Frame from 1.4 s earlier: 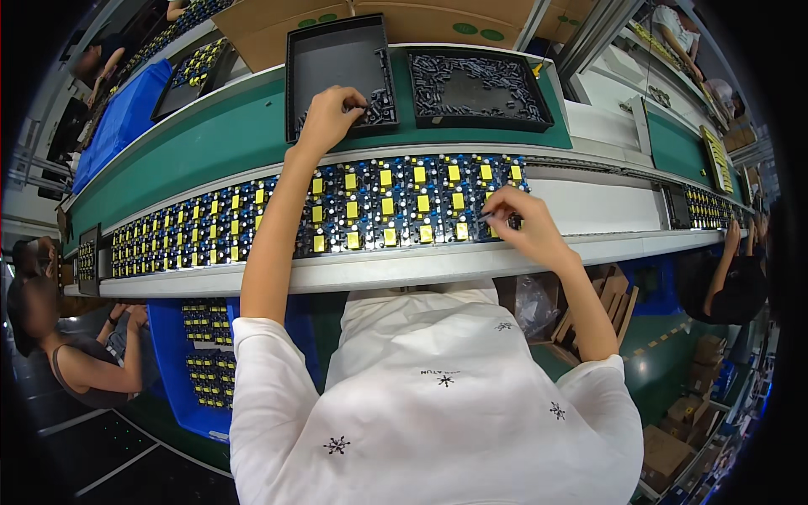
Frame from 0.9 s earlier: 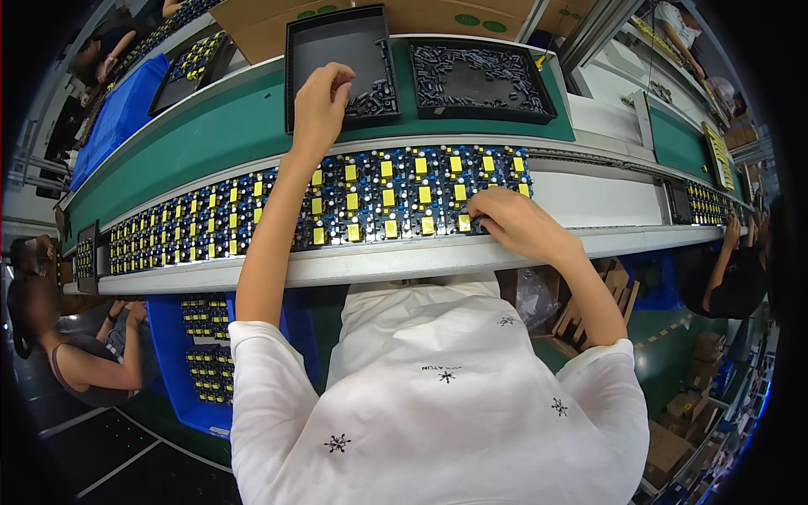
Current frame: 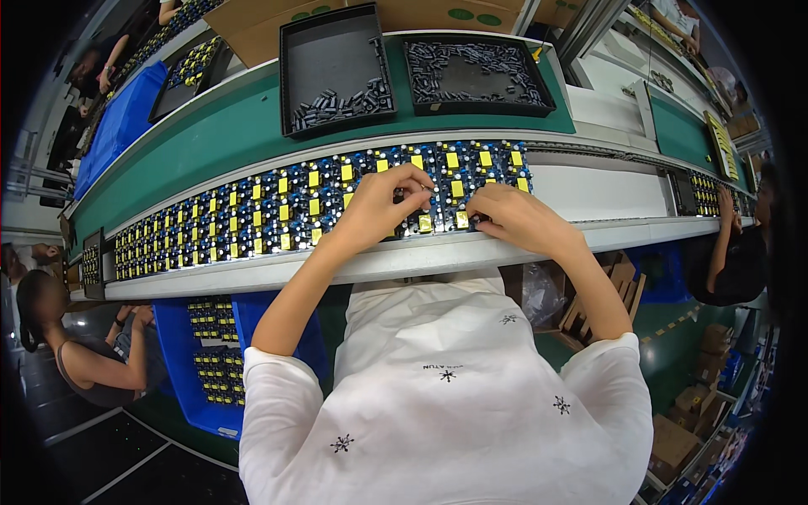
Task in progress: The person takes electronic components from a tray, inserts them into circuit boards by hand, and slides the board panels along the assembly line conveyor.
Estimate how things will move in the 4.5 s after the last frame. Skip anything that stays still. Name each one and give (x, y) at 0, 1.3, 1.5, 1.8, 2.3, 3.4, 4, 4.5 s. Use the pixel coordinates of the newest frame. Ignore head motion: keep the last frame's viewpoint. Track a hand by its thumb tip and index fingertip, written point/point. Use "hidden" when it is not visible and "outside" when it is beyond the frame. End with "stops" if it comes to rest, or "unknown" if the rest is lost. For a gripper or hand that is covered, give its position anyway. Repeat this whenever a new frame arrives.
small black capacitor: (473, 218) (494, 215) (485, 211) (479, 202) hidden hidden hidden hidden
small black capacitor: (429, 191) (441, 221) (442, 220) hidden hidden hidden hidden hidden
small black capacitor: hidden hidden hidden hidden hidden hidden (343, 106) (409, 85)
left hand: (426, 197)/(427, 189) (435, 224)/(437, 220) (431, 210)/(433, 206) (362, 89)/(359, 83) (356, 94)/(353, 88) (320, 104)/(315, 94) (344, 112)/(343, 102) (403, 87)/(412, 88)
right hand: (481, 226)/(476, 213) (496, 221)/(499, 211) (493, 214)/(495, 204) (484, 207)/(486, 197) (459, 193)/(464, 184) (369, 95)/(368, 92) (367, 83)/(367, 82) (398, 49)/(393, 53)

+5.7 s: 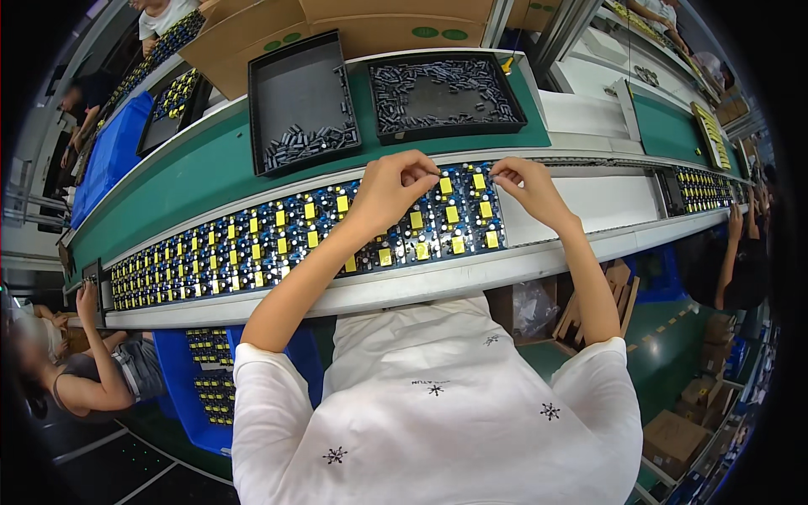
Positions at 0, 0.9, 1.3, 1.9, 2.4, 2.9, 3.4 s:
small black capacitor: (437, 174) (455, 174) (455, 178) (458, 179) hidden hidden hidden
small black capacitor: (494, 175) (496, 166) (492, 166) (479, 165) hidden hidden hidden
small black capacitor: hidden hidden hidden hidden hidden (330, 125) (419, 189)
left hand: (432, 181)/(433, 175) (452, 178)/(446, 174) (452, 181)/(448, 176) (458, 183)/(453, 179) (365, 139)/(358, 135) (327, 132)/(324, 125) (416, 194)/(413, 186)
right hand: (497, 178)/(496, 173) (501, 176)/(500, 158) (498, 175)/(496, 158) (487, 171)/(483, 157) (351, 107)/(344, 101) (344, 107)/(344, 98) (506, 198)/(505, 199)

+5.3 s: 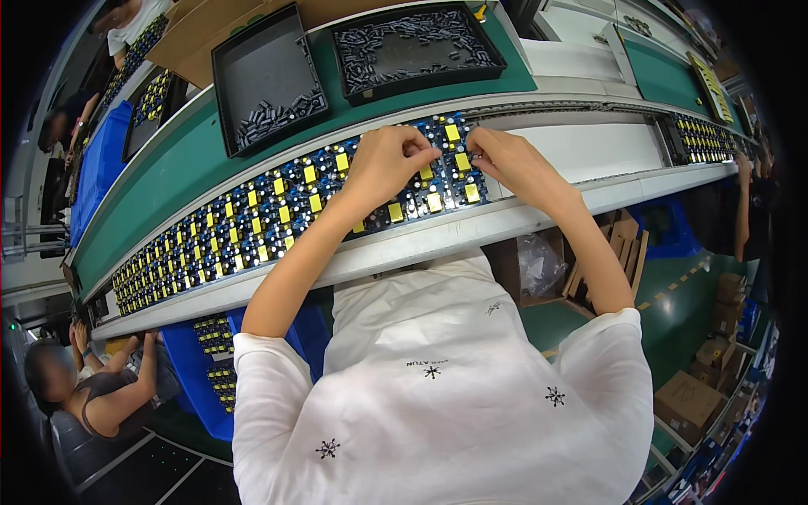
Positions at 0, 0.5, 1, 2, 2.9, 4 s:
small black capacitor: hidden hidden hidden (292, 83) (494, 186) (487, 189)
left hand: (436, 156)/(427, 154) (440, 163)/(431, 159) (438, 164)/(431, 161) (441, 163)/(435, 157) (393, 124)/(385, 112) (378, 158)/(377, 141)
right hand: (479, 162)/(478, 149) (488, 149)/(485, 129) (380, 97)/(376, 84) (302, 87)/(299, 78) (506, 190)/(499, 182) (498, 194)/(489, 181)

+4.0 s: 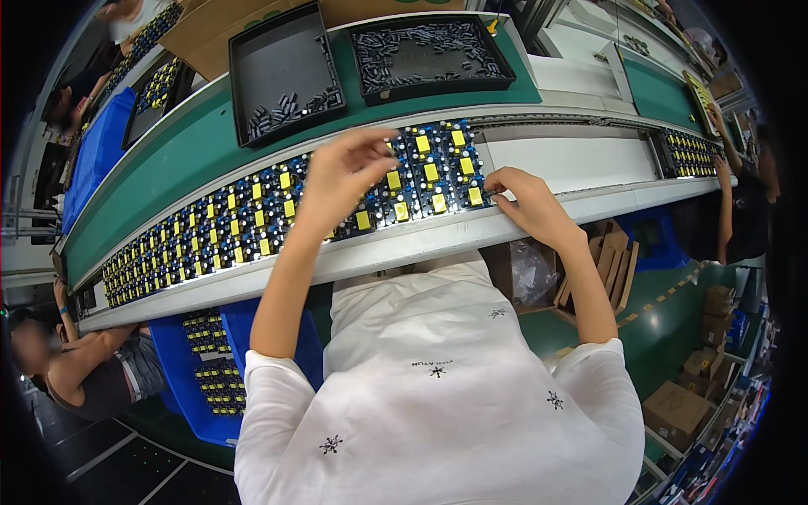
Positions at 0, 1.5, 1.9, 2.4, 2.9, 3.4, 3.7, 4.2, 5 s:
small black capacitor: (394, 148) (453, 200) hidden hidden hidden hidden hidden hidden hidden
left hand: (388, 157)/(389, 141) (451, 200)/(447, 197) (442, 200)/(438, 185) (560, 319)/(598, 268) unknown
right hand: (499, 199)/(491, 186) (517, 194)/(518, 173) unknown

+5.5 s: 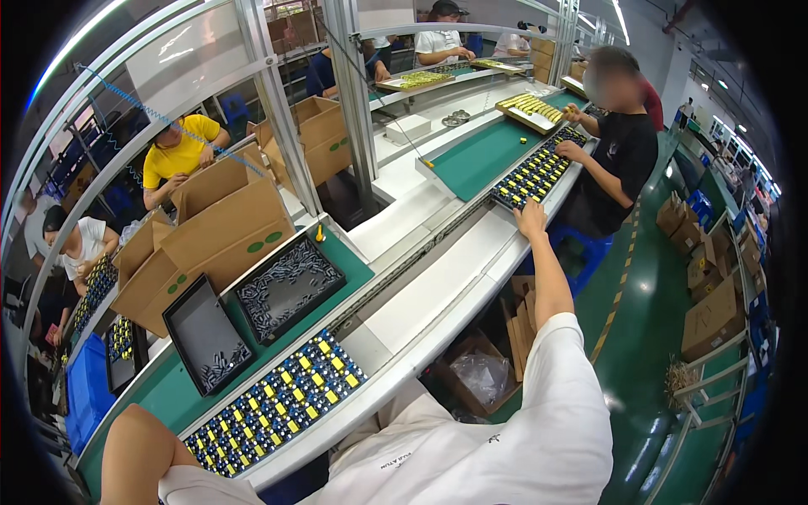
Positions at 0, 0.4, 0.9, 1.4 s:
blue circuit board panel with yellow transformers: (519, 191) (508, 198) (483, 227) (453, 254)
left hand: (309, 392)/(314, 347) (295, 423)/(286, 386) (374, 470)/(413, 476) (426, 483)/(462, 470)
right hand: (512, 210)/(527, 199) (501, 217)/(513, 207) (473, 254)/(483, 236) (445, 287)/(453, 263)

